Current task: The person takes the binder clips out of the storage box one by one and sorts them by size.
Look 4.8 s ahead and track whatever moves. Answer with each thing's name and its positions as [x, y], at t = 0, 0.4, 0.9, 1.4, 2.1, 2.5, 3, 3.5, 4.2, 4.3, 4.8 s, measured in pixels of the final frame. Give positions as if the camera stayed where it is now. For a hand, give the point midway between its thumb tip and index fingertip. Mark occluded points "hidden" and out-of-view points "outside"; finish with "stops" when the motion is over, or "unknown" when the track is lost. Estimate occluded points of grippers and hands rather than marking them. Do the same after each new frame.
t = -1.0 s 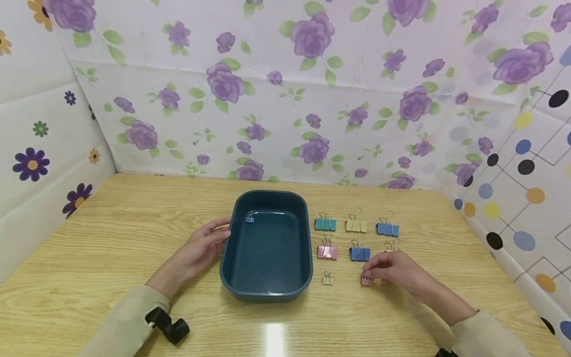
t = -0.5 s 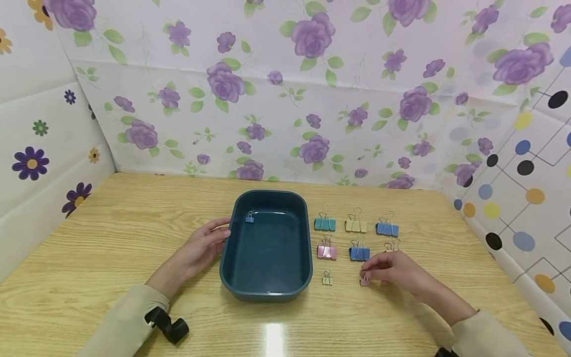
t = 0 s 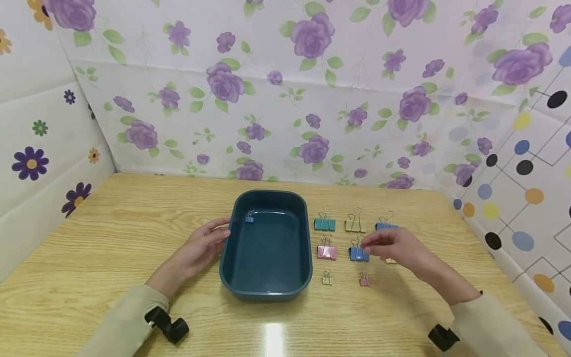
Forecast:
small blue binder clip: [250, 219] [250, 219] [250, 219] [250, 219] [250, 219] [250, 219] [250, 219] [250, 219] [246, 215] [247, 214] [244, 203]
right hand: [358, 245] [342, 222] [319, 200] [288, 184] [259, 180] [250, 187] [247, 200] [246, 208] [243, 208] [243, 206] [241, 197]

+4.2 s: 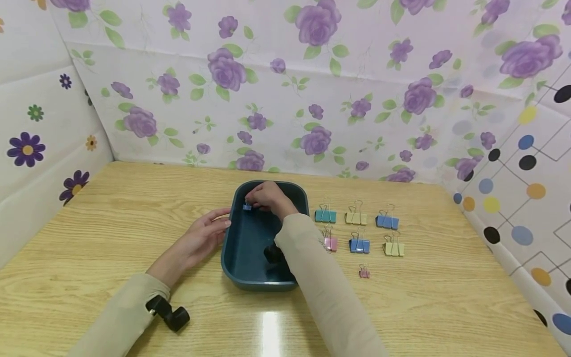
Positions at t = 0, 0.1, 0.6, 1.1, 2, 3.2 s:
small blue binder clip: [247, 207] [248, 206] [246, 195] [265, 188] [303, 207] [376, 254]
right hand: [244, 199] [244, 198] [242, 188] [260, 181] [299, 199] [369, 244]

